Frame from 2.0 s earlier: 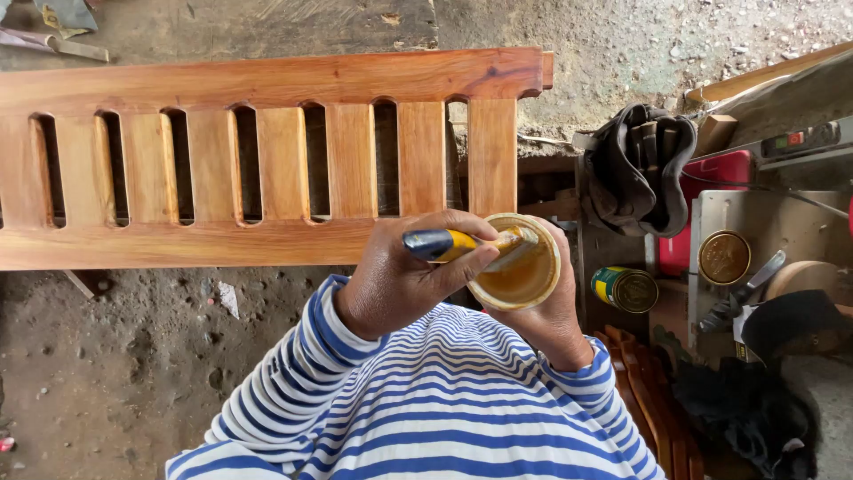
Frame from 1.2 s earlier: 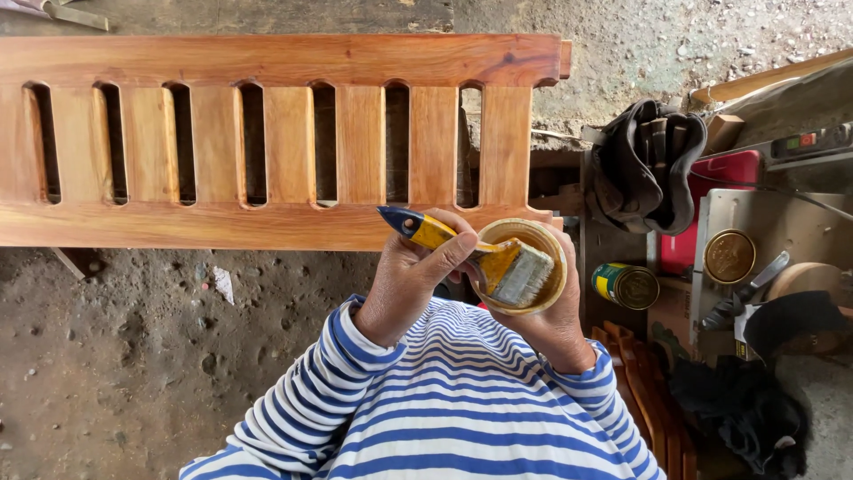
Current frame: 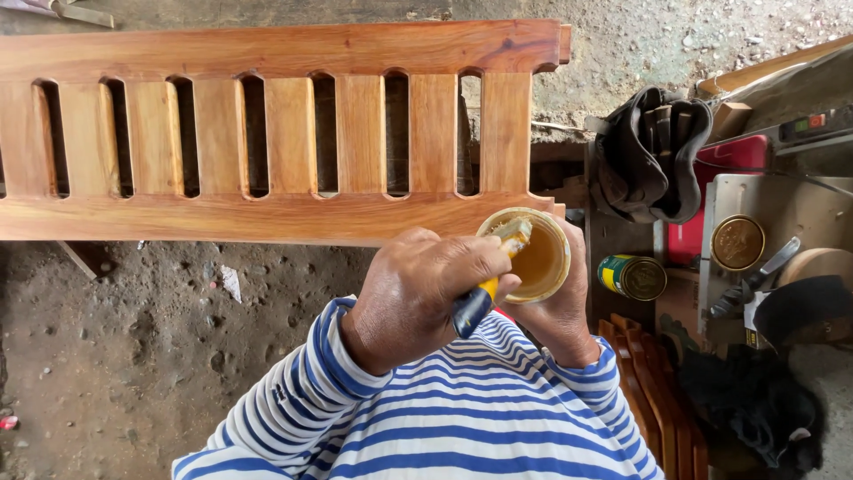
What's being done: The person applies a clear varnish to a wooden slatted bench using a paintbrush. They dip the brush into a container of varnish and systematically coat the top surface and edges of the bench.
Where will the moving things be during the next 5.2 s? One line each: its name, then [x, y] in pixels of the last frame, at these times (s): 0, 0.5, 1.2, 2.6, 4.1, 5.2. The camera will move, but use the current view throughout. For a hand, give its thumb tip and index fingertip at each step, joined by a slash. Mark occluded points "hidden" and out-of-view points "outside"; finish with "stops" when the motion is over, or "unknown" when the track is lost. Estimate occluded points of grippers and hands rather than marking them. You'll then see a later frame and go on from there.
paintbrush with yellow and blue handle: [492, 272] [498, 276] [505, 257] [508, 260] [478, 240] [511, 128]
white plastic cup of varnish: [522, 256] [519, 255] [521, 250] [535, 250] [552, 245] [672, 207]
left hand: [512, 283]/[515, 266] [508, 292]/[522, 278] [525, 274]/[557, 243] [523, 276]/[535, 268] [457, 227]/[469, 220] [536, 125]/[526, 113]
right hand: [486, 285]/[536, 224] [482, 282]/[532, 222] [492, 281]/[534, 218] [496, 293]/[519, 217] [514, 278]/[570, 206] [637, 242]/[692, 184]

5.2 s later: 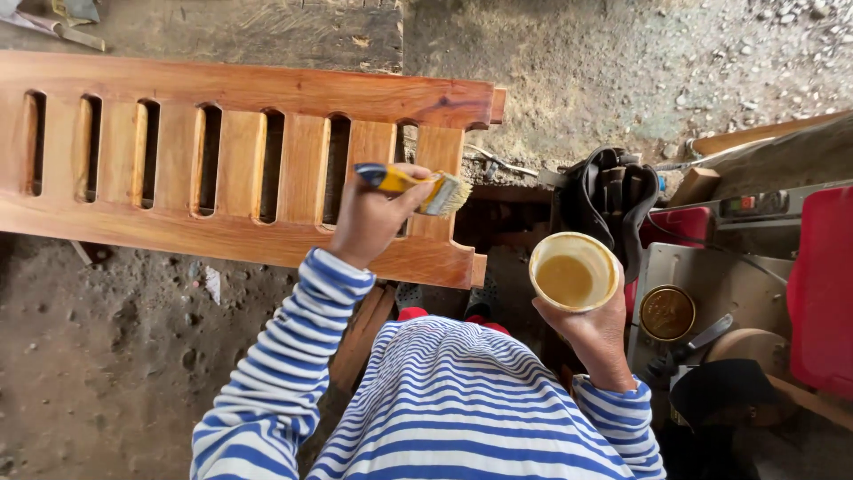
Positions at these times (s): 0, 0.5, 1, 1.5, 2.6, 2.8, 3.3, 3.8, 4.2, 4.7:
paintbrush with yellow and blue handle: [413, 184] [479, 180] [482, 173] [509, 134] [502, 137] [519, 106] [525, 141] [519, 197] [512, 205] [495, 191]
white plastic cup of varnish: [573, 273] [611, 281] [613, 273] [619, 272] [620, 270] [625, 272] [622, 267] [619, 269] [609, 265] [608, 263]
left hand: [436, 184]/[430, 172] [494, 182]/[472, 183] [500, 178]/[470, 173] [520, 128]/[513, 135] [495, 138]/[496, 143] [512, 108]/[514, 102] [517, 129]/[521, 138] [519, 206]/[511, 198] [514, 211]/[505, 206] [504, 195]/[484, 187]
right hand: [537, 302]/[595, 253] [571, 303]/[633, 266] [575, 293]/[634, 260] [579, 291]/[638, 255] [583, 289]/[638, 253] [586, 289]/[644, 255] [584, 286]/[641, 251] [580, 288]/[647, 250] [570, 289]/[635, 246] [570, 286]/[632, 246]

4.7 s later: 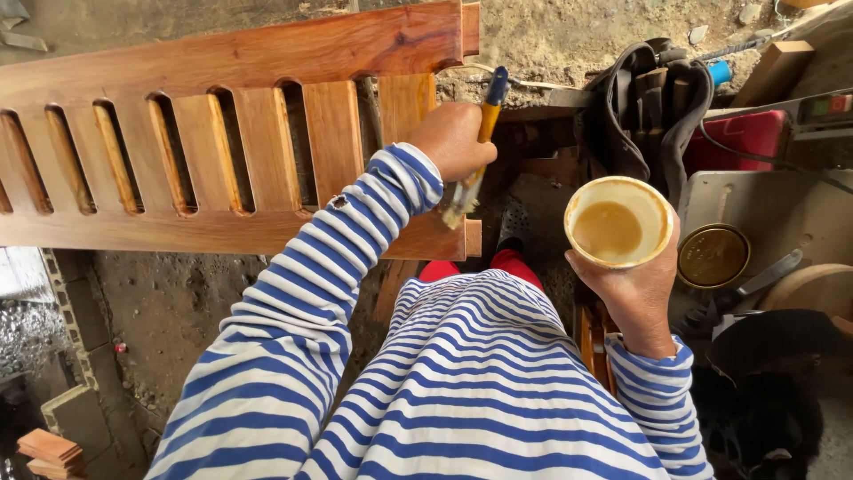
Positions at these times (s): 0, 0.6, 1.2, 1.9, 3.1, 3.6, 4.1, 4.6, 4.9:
paintbrush with yellow and blue handle: [480, 144] [470, 141] [395, 151] [388, 142] [377, 135] [365, 134] [367, 94] [354, 198] [323, 184]
white plastic cup of varnish: [618, 224] [605, 210] [610, 183] [601, 184] [581, 187] [572, 190] [576, 198] [565, 204] [565, 202]
left hand: [490, 149]/[468, 141] [483, 141]/[475, 146] [419, 161]/[418, 151] [399, 163]/[400, 154] [385, 145]/[388, 135] [376, 150]/[376, 144] [386, 107]/[380, 97] [366, 208]/[367, 203] [341, 191]/[340, 185]
right hand: [572, 255]/[650, 200] [560, 243]/[634, 184] [567, 218]/[640, 155] [558, 219]/[628, 157] [540, 220]/[603, 158] [533, 225]/[595, 159] [537, 232]/[598, 169] [524, 240]/[586, 177] [523, 238]/[583, 174]

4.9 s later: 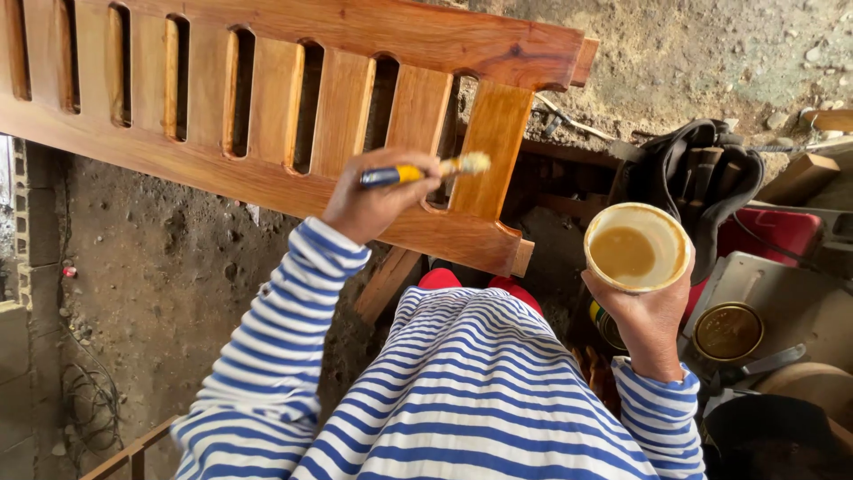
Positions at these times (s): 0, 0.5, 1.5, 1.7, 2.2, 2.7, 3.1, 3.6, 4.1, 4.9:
paintbrush with yellow and blue handle: [424, 171] [426, 143] [411, 187] [406, 200] [398, 204] [463, 238] [373, 243] [389, 237] [463, 258] [386, 244]
white plastic cup of varnish: [637, 249] [618, 239] [602, 238] [600, 234] [608, 243] [622, 249] [627, 247] [655, 249] [651, 245] [565, 253]
left hand: [440, 183]/[440, 177] [447, 145]/[444, 143] [433, 181]/[429, 183] [417, 194]/[413, 192] [412, 197]/[406, 197] [478, 232]/[472, 229] [387, 239]/[383, 239] [395, 231]/[395, 231] [474, 255]/[468, 254] [400, 243]/[395, 242]
right hand: [585, 273]/[662, 228] [571, 267]/[644, 215] [558, 269]/[622, 222] [554, 263]/[618, 212] [563, 272]/[623, 222] [571, 275]/[639, 227] [578, 274]/[646, 224] [609, 273]/[676, 223] [598, 267]/[675, 221] [517, 276]/[574, 227]

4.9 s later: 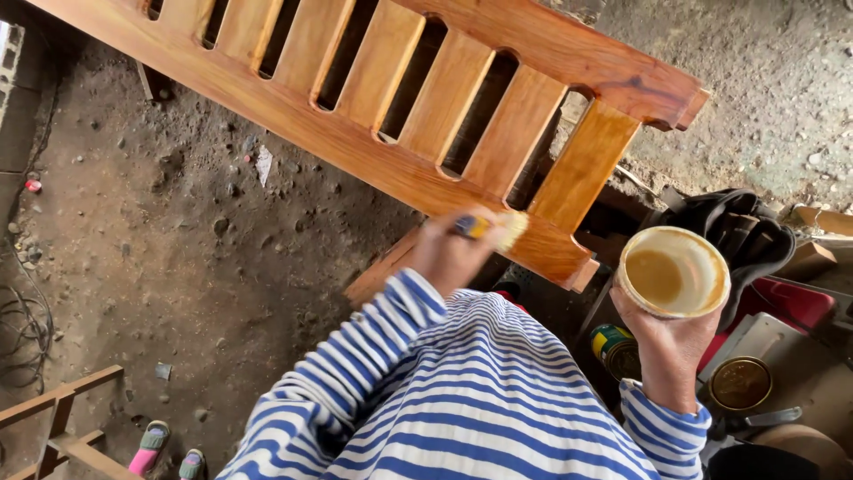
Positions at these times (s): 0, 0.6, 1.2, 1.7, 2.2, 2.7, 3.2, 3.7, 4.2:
paintbrush with yellow and blue handle: [486, 228] [448, 200] [269, 111] [459, 220] [234, 111] [391, 186] [181, 82] [294, 138] [225, 93]
white plastic cup of varnish: [673, 273] [616, 261] [565, 250] [558, 252] [535, 230] [510, 222] [521, 230] [517, 221] [525, 233]
left hand: [501, 230]/[497, 228] [461, 211]/[464, 200] [276, 104]/[272, 106] [467, 235]/[458, 236] [241, 108]/[233, 102] [395, 196]/[396, 189] [188, 73]/[180, 75] [311, 139]/[318, 138] [234, 88]/[233, 84]
right hand: [616, 286]/[685, 251] [563, 273]/[634, 241] [515, 265]/[581, 231] [509, 261]/[571, 232] [491, 246]/[551, 209] [468, 241]/[528, 198] [474, 240]/[527, 198] [473, 241]/[527, 192] [479, 250]/[535, 208]

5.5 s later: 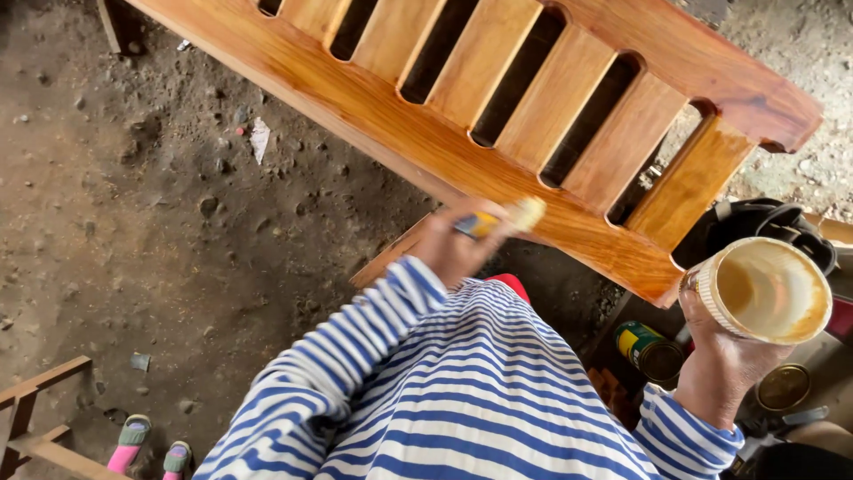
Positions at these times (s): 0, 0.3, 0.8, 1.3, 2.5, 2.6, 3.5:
paintbrush with yellow and blue handle: [496, 220] [384, 163] [654, 315] [546, 249] [327, 106] [288, 84] [210, 14]
white plastic cup of varnish: [765, 292] [787, 318] [833, 406] [840, 405] [762, 322] [738, 316] [493, 217]
left hand: [510, 227]/[506, 220] [393, 159]/[390, 159] [643, 333]/[660, 332] [549, 250]/[550, 248] [337, 100]/[330, 100] [295, 75]/[288, 73] [215, 5]/[217, 4]
right hand: [687, 288]/[776, 265] [707, 309]/[792, 294] [757, 378]/[846, 384] [764, 381]/outside [684, 307]/[786, 305] [661, 299]/[762, 293] [439, 214]/[505, 193]

